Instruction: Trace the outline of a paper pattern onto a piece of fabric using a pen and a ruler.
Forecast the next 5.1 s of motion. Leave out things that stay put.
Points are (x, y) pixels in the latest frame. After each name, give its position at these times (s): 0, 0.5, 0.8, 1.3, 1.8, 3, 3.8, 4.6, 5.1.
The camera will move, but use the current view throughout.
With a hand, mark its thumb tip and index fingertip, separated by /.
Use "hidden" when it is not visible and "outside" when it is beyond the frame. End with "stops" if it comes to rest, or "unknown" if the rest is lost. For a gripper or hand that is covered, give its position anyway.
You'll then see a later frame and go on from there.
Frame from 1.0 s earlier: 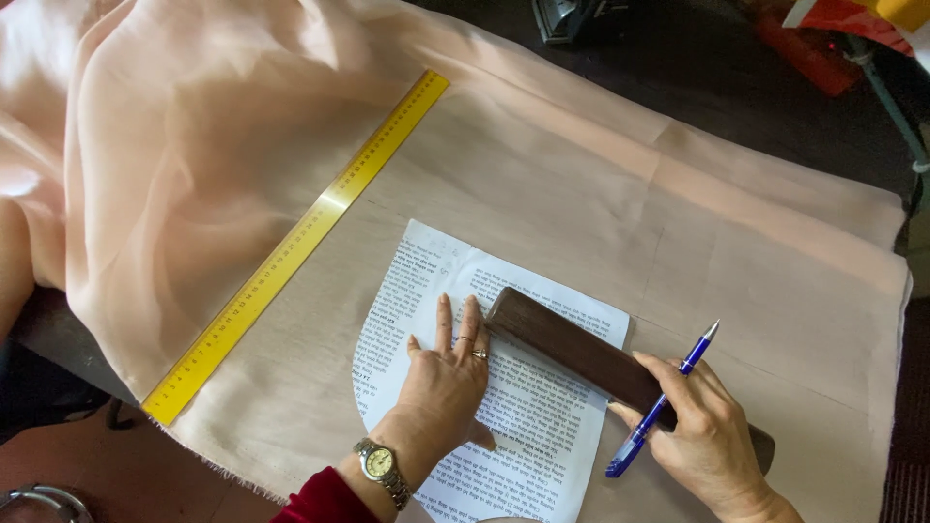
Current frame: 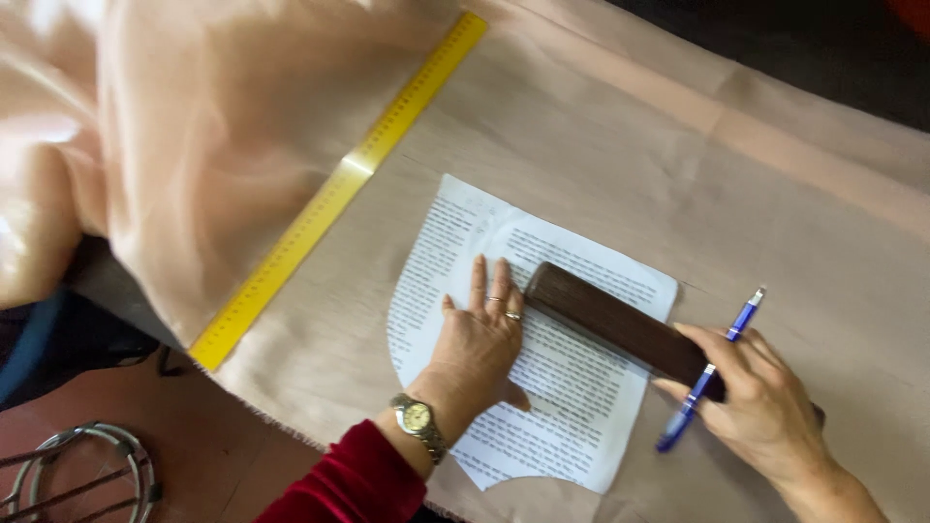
blue ballpoint pen: (711, 370) (594, 283) (502, 275) (505, 272) (430, 303) (411, 302) (416, 291) stops
dark wooden block: (657, 347) (601, 276) stops
left hand: (526, 416)/(520, 287) (535, 409)/(509, 285) (539, 393)/(513, 303) (516, 356)/(500, 304) (523, 354)/(504, 300) (519, 343)/(487, 293) (518, 350)/(496, 297) (518, 359)/(500, 305) (516, 361)/(504, 312)
right hand: (662, 388)/(680, 329) (515, 269)/(495, 267) (437, 294)/(428, 281) (446, 295)/(439, 292) (399, 336)/(389, 331) (392, 339)/(389, 345) (399, 328)/(392, 334) stops

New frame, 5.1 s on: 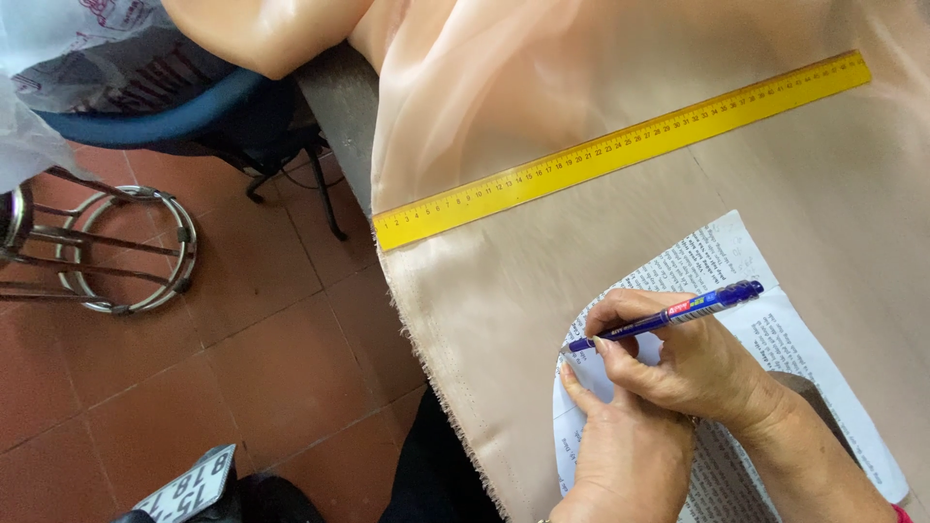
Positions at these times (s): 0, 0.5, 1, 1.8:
left hand: (655, 437)/(669, 380) (650, 434)/(658, 380) (635, 431)/(652, 382) (631, 427)/(647, 374)

